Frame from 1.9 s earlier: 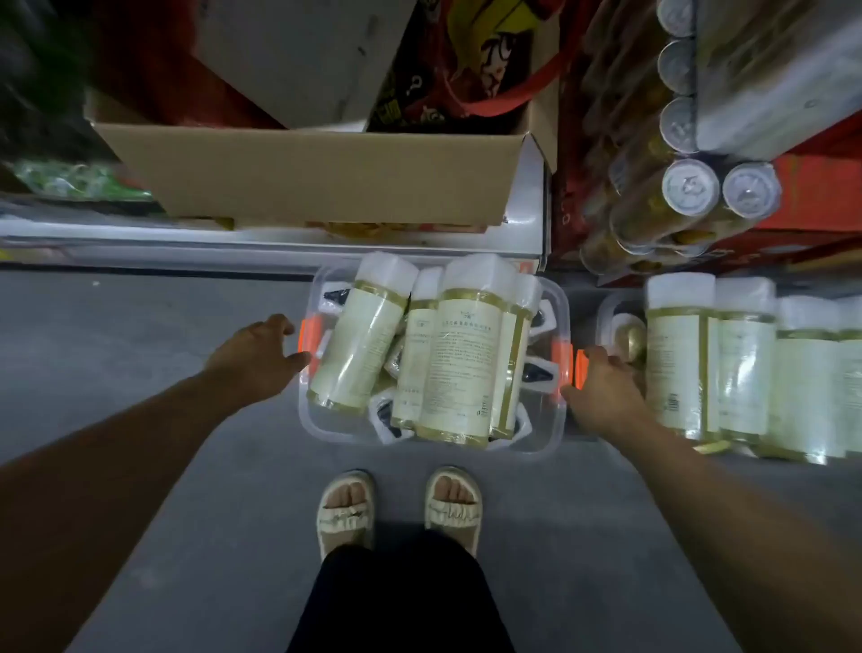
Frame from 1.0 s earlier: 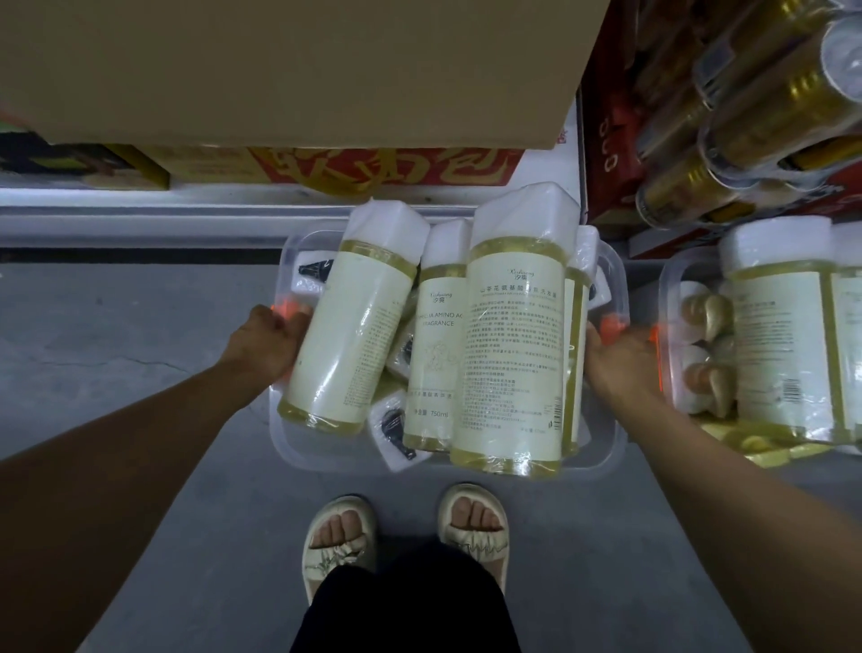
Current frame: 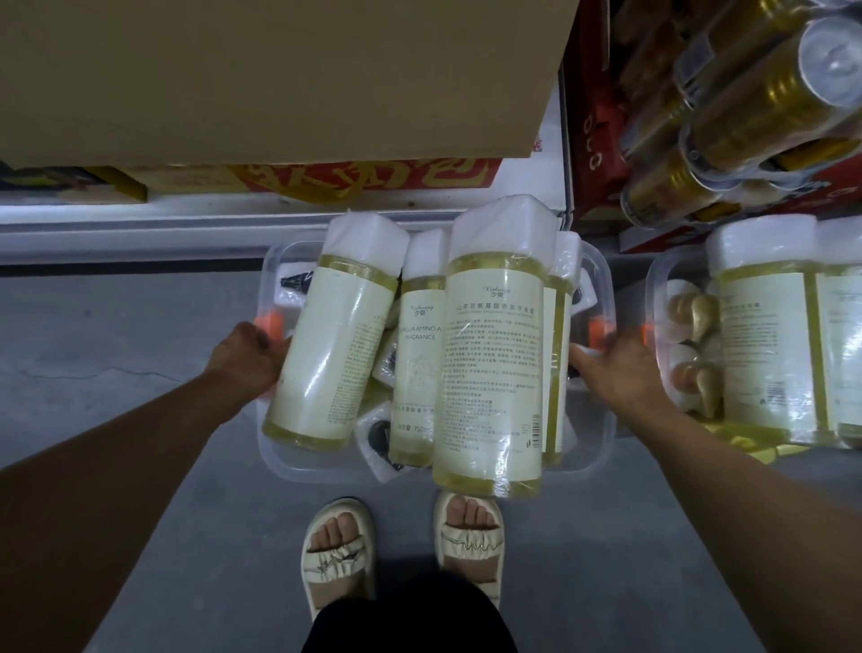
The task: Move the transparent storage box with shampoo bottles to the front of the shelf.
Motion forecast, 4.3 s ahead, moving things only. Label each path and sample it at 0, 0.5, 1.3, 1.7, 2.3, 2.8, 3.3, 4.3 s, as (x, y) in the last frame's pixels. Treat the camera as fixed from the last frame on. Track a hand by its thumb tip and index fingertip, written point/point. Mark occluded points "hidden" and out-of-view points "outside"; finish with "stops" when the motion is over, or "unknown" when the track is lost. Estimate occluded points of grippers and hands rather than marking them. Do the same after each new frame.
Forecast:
clear storage box of black-pump shampoo bottles: (435, 355) (438, 356) (436, 372) (399, 424) outside hidden hidden hidden
left hand: (297, 340)/(278, 359) (299, 305)/(305, 357) (297, 318)/(299, 360) (248, 362)/(254, 411) outside unknown
right hand: (552, 340)/(582, 344) (568, 309)/(560, 325) (567, 337)/(553, 349) (550, 406)/(538, 402) (224, 633)/(355, 541) unknown

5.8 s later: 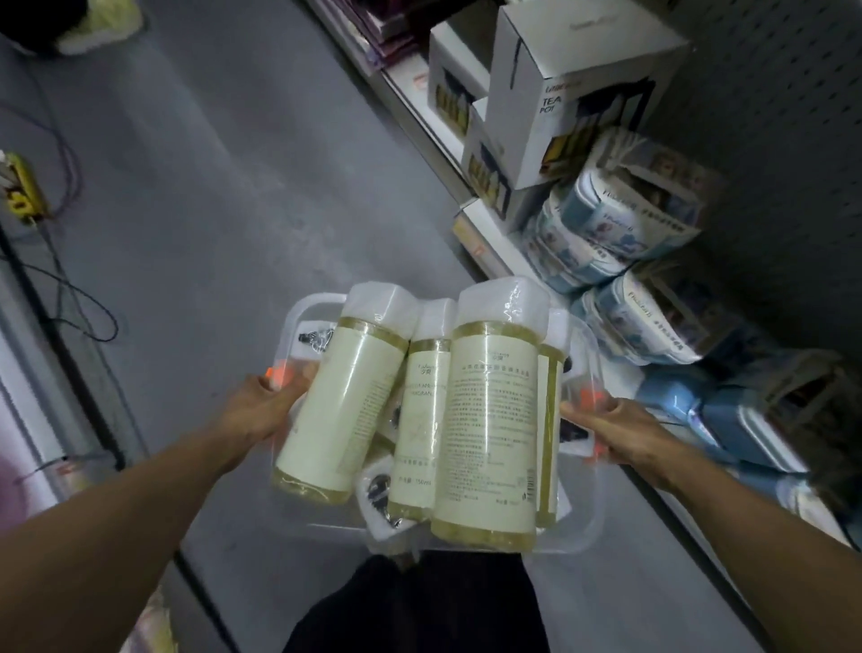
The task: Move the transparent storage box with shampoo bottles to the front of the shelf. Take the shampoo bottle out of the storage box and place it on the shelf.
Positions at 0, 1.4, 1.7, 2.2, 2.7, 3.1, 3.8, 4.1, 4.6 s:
clear storage box of black-pump shampoo bottles: (436, 421) (441, 350) (439, 350) (439, 351) (439, 346) (439, 346) (439, 346) (439, 346) hidden
left hand: (316, 355)/(302, 400) (399, 256)/(378, 270) (397, 260)/(379, 272) (392, 263)/(378, 271) (392, 287)/(380, 263) (439, 288)/(447, 250) (689, 321)/(733, 247) outside unknown
right hand: (555, 406)/(555, 413) (509, 339)/(508, 357) (506, 341)/(506, 358) (503, 344)/(505, 348) (494, 359)/(524, 346) (522, 340)/(557, 312) (856, 492)/outside outside unknown

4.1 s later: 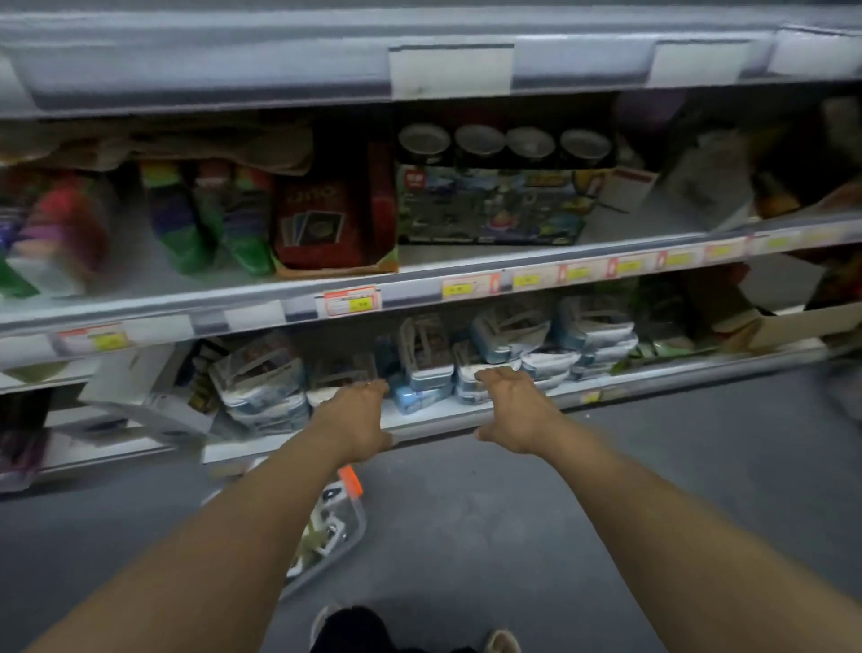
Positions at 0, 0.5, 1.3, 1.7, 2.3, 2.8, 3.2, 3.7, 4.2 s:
left hand: (395, 437)/(385, 383) (666, 418)/(649, 359) outside outside outside outside outside outside outside
right hand: (471, 429)/(478, 369) (767, 432)/(776, 367) outside outside outside outside outside outside outside

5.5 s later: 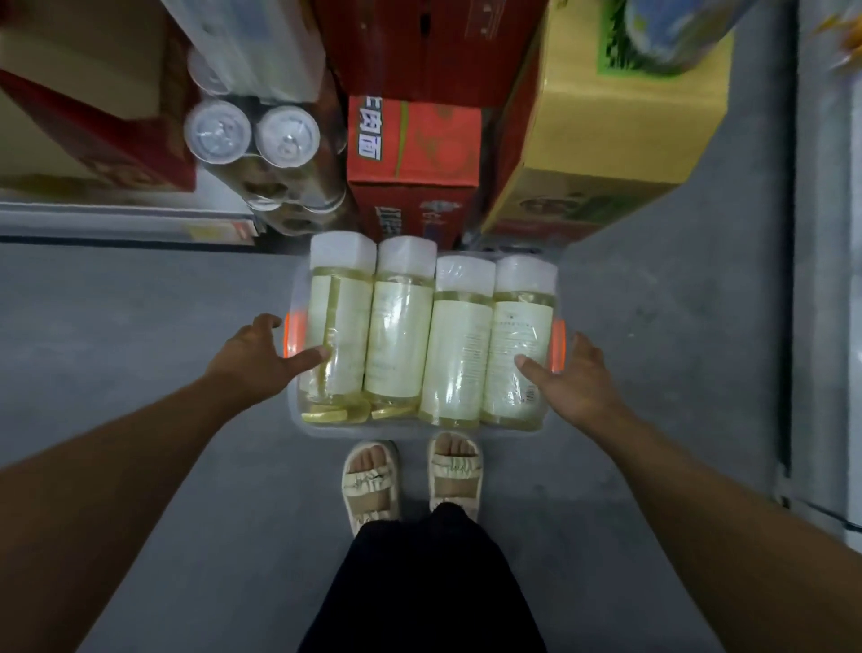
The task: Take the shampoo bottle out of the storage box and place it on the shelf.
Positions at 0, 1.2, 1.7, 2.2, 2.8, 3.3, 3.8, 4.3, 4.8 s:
left hand: (329, 348)/(276, 319) (323, 310)/(321, 321) (307, 298)/(335, 335) (304, 288)/(328, 323) (307, 293)/(331, 323) (317, 314)/(330, 327) (315, 309)/(329, 332) (301, 305)/(324, 319) (308, 307)/(304, 331)
right hand: (514, 356)/(566, 329) (526, 323)/(513, 332) (539, 311)/(531, 325) (558, 306)/(533, 335) (550, 307)/(530, 332) (520, 331)/(537, 322) (531, 338)/(515, 339) (540, 317)/(519, 327) (543, 332)/(534, 350)

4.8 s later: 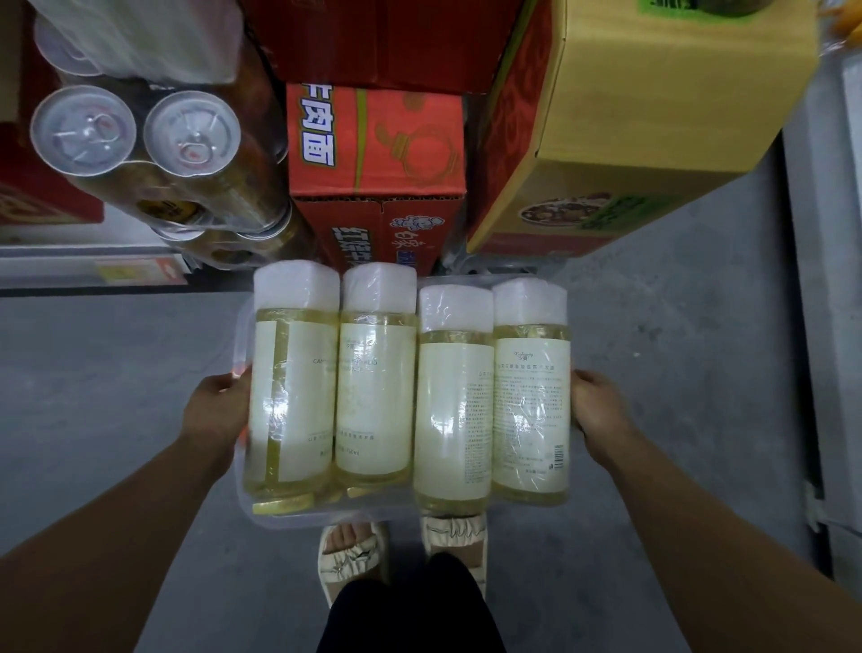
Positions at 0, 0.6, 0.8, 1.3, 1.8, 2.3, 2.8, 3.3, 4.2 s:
clear storage box of gold-pump shampoo bottles: (404, 394) (402, 400) (407, 398) (404, 415) (335, 516) outside outside hidden hidden
left hand: (258, 359)/(257, 388) (248, 376)/(261, 395) (251, 373)/(262, 393) (241, 402)/(248, 420) (104, 541)/(118, 570) outside outside unknown
right hand: (551, 367)/(541, 389) (554, 369)/(546, 387) (553, 364)/(543, 387) (559, 371)/(548, 394) (560, 400)/(553, 427) (395, 448)/(421, 530) outside unknown

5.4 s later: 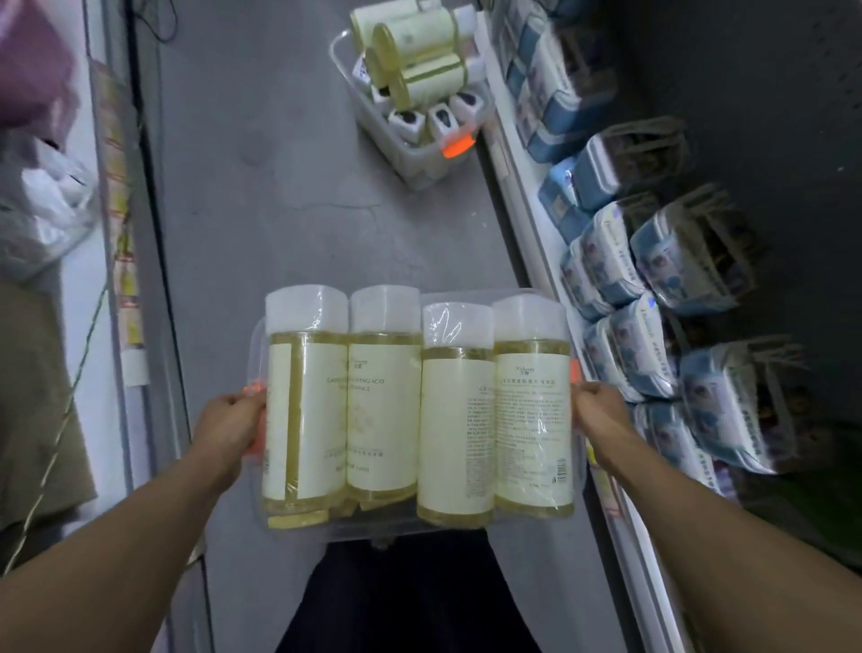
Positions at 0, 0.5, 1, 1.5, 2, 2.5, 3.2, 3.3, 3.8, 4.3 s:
clear storage box of gold-pump shampoo bottles: (415, 411) (405, 283) (423, 222) (446, 216) (461, 223) (465, 223) (472, 240) (475, 242) (480, 248) (480, 248)
left hand: (267, 384)/(274, 406) (294, 227)/(292, 245) (339, 154)/(331, 169) (390, 146)/(379, 160) (419, 155)/(412, 158) (433, 157)/(424, 163) (448, 174)/(440, 179) (450, 178)/(442, 183) (457, 180)/(451, 185) (461, 176)/(457, 180)
right hand: (556, 385)/(554, 399) (534, 285)/(539, 307) (535, 245)/(522, 270) (532, 269)/(520, 272) (519, 284)/(508, 292) (511, 295)/(504, 289) (510, 313)/(503, 307) (510, 317)/(502, 311) (514, 319)/(504, 320) (519, 316)/(512, 316)

